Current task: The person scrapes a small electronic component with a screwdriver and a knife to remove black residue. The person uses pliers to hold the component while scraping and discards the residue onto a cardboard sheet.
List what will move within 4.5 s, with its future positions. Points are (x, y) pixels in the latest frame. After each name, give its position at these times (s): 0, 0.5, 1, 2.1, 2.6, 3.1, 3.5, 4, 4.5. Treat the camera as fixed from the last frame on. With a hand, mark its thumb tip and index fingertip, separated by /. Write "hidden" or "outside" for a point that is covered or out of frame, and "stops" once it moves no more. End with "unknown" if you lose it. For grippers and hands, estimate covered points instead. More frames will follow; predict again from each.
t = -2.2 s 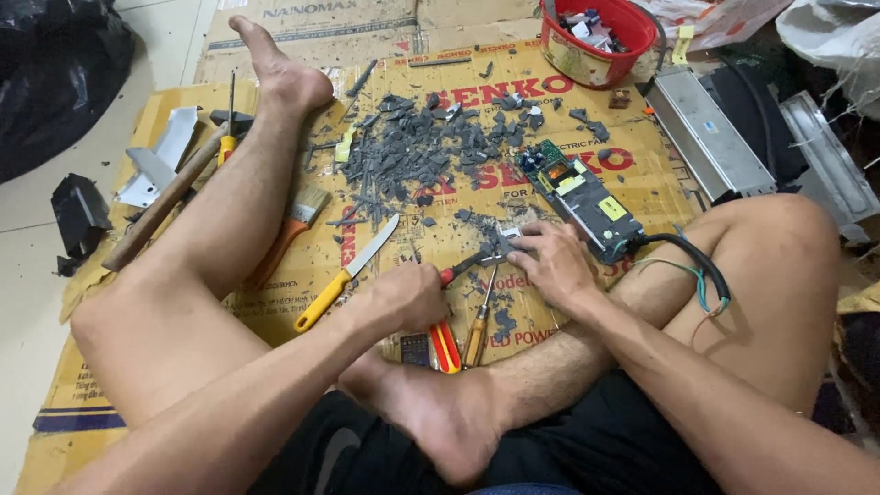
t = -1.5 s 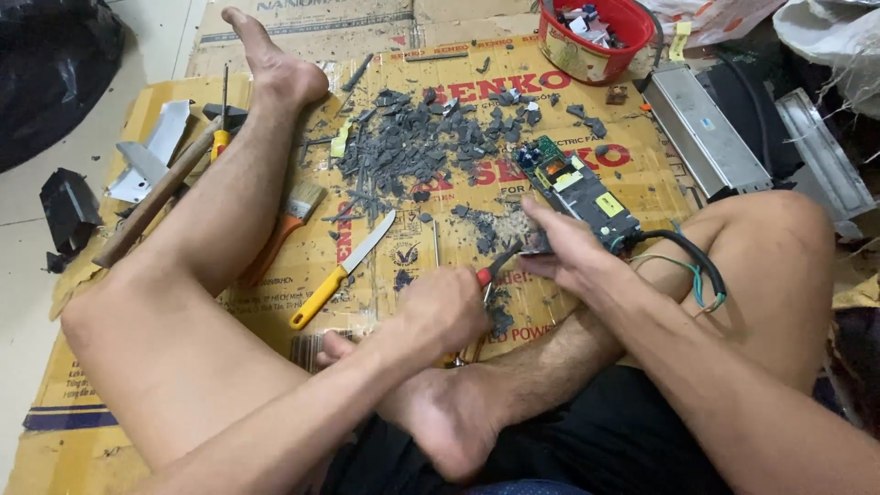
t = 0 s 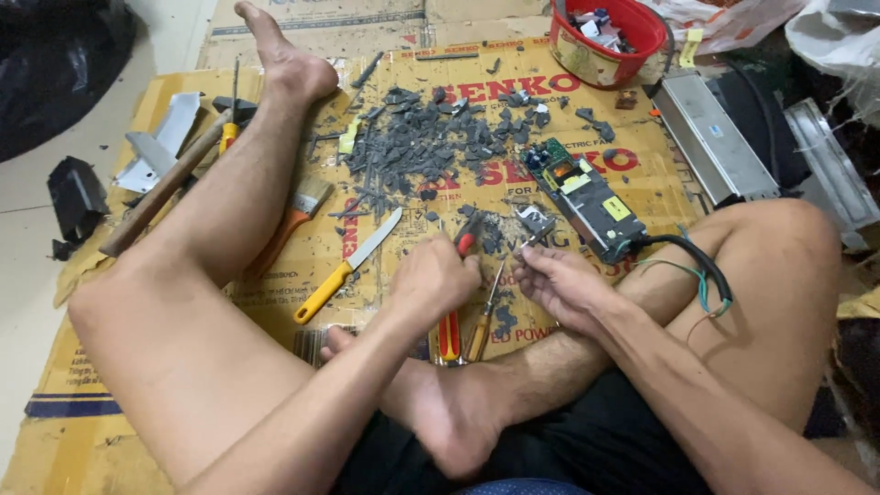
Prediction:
tiny detached electronic part: (523, 250) (509, 255) hidden (522, 251) (498, 276) (495, 279) (495, 281) (506, 260) (507, 263)
left hand: (471, 265)/(452, 262) (494, 262)/(504, 259) (496, 254)/(500, 257) (520, 273)/(508, 276) (498, 286)/(486, 298) (494, 295)/(495, 308) (475, 277)/(481, 279) (486, 275)/(495, 275) (506, 276)/(502, 269)
right hand: (527, 248)/(525, 255) (519, 254)/(516, 254) (542, 246)/(540, 246) (528, 251)/(527, 257) (498, 281)/(502, 289) (497, 286)/(496, 287) (507, 285)/(497, 279) (511, 262)/(510, 254) (513, 262)/(511, 256)

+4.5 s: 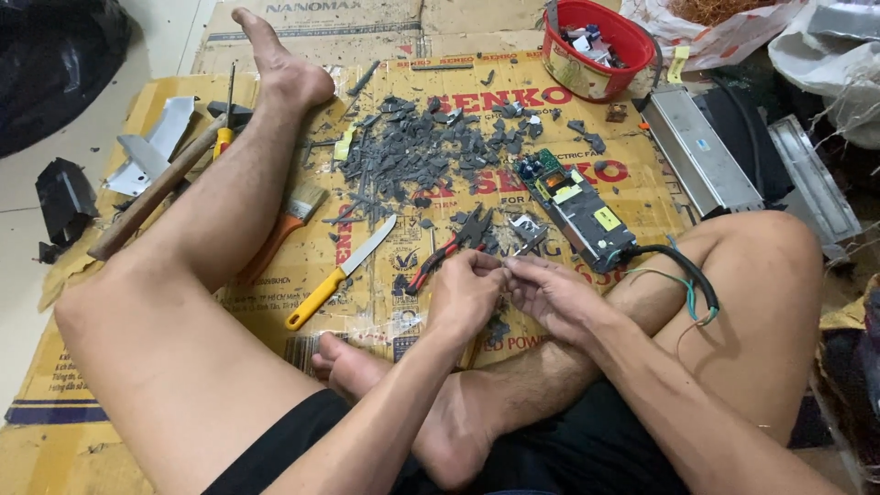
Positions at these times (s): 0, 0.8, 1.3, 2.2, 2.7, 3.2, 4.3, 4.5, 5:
yellow-handled knife: (341, 272) (341, 272) (341, 272) (341, 272) (341, 272) (341, 272) (377, 253) (384, 302) (385, 350)
silver electronic component with black residue: (527, 231) (527, 231) (527, 231) (526, 256) (512, 262) (508, 268) (519, 266) (524, 265) (518, 260)
tiny detached electronic part: (505, 267) (503, 267) (599, 48) hidden hidden hidden hidden hidden hidden
amber-handled flat screwdriver: (470, 352) (470, 352) (470, 352) (468, 311) (467, 298) (470, 303) (478, 329) stops
left hand: (504, 279)/(499, 272) (496, 278)/(495, 289) (475, 261)/(476, 280) (455, 308)/(440, 284) (470, 321)/(452, 305) (468, 309)/(474, 296) (383, 244)/(384, 244) (430, 248)/(428, 247) (500, 275)/(497, 258)
right hand: (510, 265)/(508, 260) (507, 269)/(507, 268) (617, 48)/(608, 56) (522, 271)/(535, 256) (526, 276)/(513, 230) (505, 275)/(518, 257) (498, 280)/(515, 268) (505, 264)/(518, 261) (510, 264)/(513, 270)

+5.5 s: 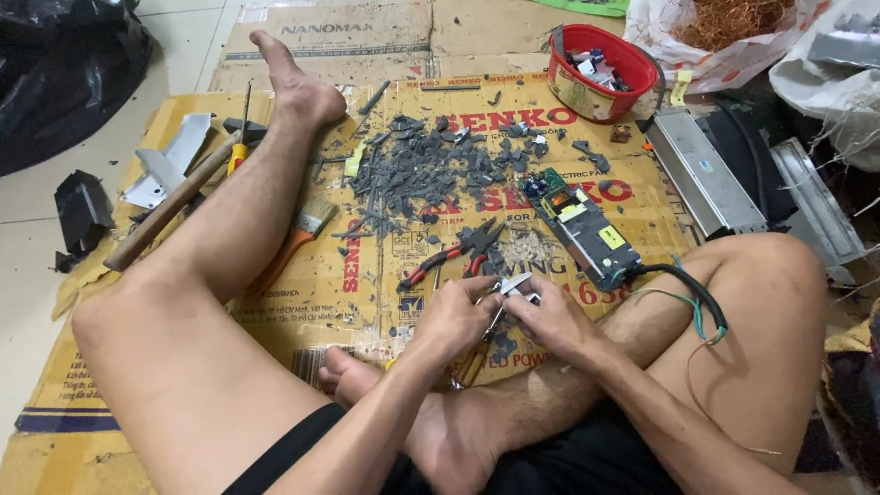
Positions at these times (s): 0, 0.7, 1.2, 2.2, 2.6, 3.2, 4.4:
yellow-handled knife: (390, 367) hidden hidden hidden hidden hidden (445, 343)
silver electronic component with black residue: (516, 287) (523, 279) (531, 293) (524, 295) (523, 293) (541, 293) (532, 293)
left hand: (501, 302)/(503, 283) (507, 292)/(507, 279) (507, 287)/(504, 267) (504, 295)/(509, 285) (506, 291)/(510, 278) (499, 283)/(501, 272) (498, 293)/(504, 279)
right hand: (504, 306)/(509, 309) (508, 296)/(519, 296) (518, 308)/(523, 298) (507, 304)/(517, 300) (517, 297)/(513, 291) (548, 272)/(539, 290) (543, 282)/(547, 277)

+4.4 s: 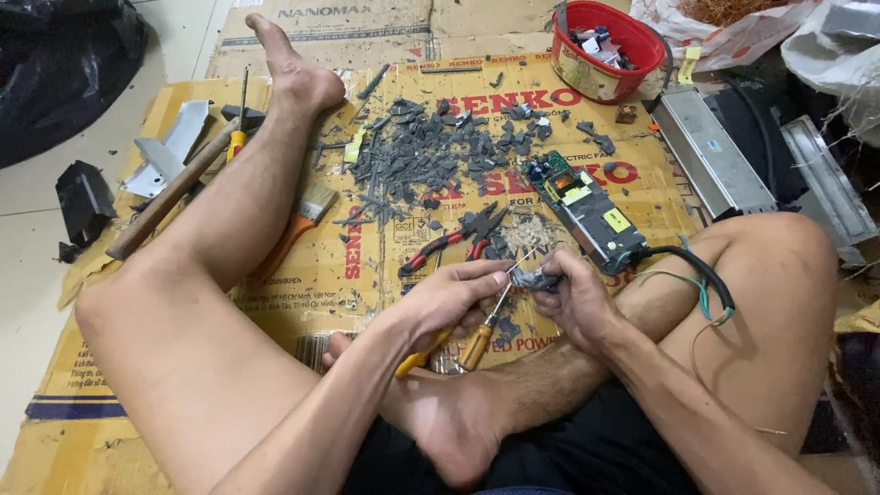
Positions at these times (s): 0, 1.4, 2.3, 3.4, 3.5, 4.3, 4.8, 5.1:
yellow-handled knife: (447, 330) hidden hidden (447, 349) (450, 349) (442, 339) (436, 331) (438, 331)
silver electronic component with black residue: (535, 279) (537, 274) (530, 276) (526, 266) (522, 268) (512, 279) (511, 294) (508, 290)
left hand: (501, 279)/(507, 265) (511, 283)/(517, 267) (508, 284)/(510, 270) (481, 294)/(483, 300) (482, 295)/(483, 300) (487, 283)/(489, 279) (483, 288)/(492, 286) (479, 284)/(480, 294)
right hand: (547, 268)/(551, 263) (546, 259)/(560, 259) (531, 268)/(544, 258) (515, 268)/(530, 267) (511, 267)/(527, 267) (510, 261)/(511, 272) (503, 268)/(498, 281) (501, 268)/(503, 276)

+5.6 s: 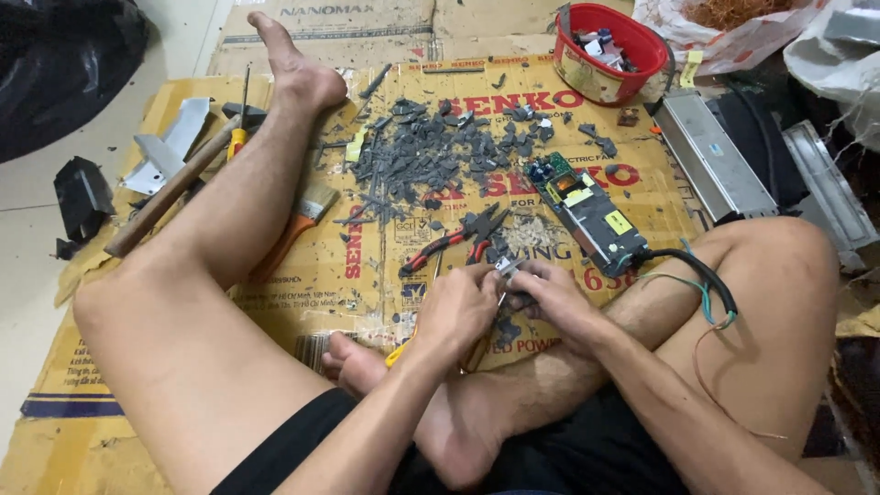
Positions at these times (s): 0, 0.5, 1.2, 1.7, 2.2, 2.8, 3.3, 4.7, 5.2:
yellow-handled knife: (443, 320) (445, 312) (433, 331) (421, 328) (410, 325) (414, 319) (427, 327) (426, 334) (427, 335)
silver electronic component with black residue: (507, 271) (515, 274) (545, 258) (518, 282) (521, 279) (520, 280) (521, 294) stops
amber-handled flat screwdriver: (481, 344) (481, 344) (492, 315) (416, 265) (395, 285) stops
yellow and red screwdriver: (435, 281) (435, 281) (435, 281) (354, 248) stops
left hand: (494, 275)/(499, 283) (495, 278)/(497, 267) (489, 314)/(475, 307) (413, 268)/(394, 272) (471, 295)/(458, 315) (463, 319)/(458, 311) (480, 305)/(471, 306) (484, 323)/(466, 305) (481, 319)/(467, 307)
right hand: (506, 281)/(506, 278) (508, 281)/(508, 285) (528, 267)/(546, 262) (510, 294)/(516, 279) (511, 292)/(512, 274) (516, 294)/(517, 277) (511, 307)/(515, 293) (512, 314)/(515, 299) (515, 305)/(527, 242)

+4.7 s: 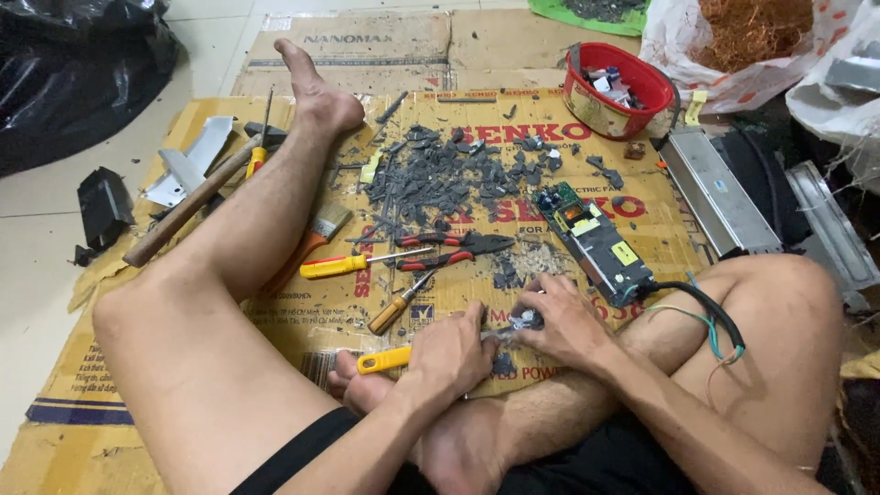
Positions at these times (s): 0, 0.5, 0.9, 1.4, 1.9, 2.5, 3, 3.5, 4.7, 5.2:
left hand: (490, 341)/(472, 323) (486, 338)/(473, 325) (494, 339)/(476, 328) (492, 328)/(492, 327) (488, 317)/(484, 335) (468, 331)/(478, 326) (474, 331)/(479, 332) (474, 334)/(479, 335) (486, 321)/(479, 330) (485, 324)/(487, 330)
right hand: (517, 333)/(520, 319) (520, 325)/(533, 263) (520, 326)/(533, 299) (526, 335)/(525, 317) (528, 330)/(529, 311) stops

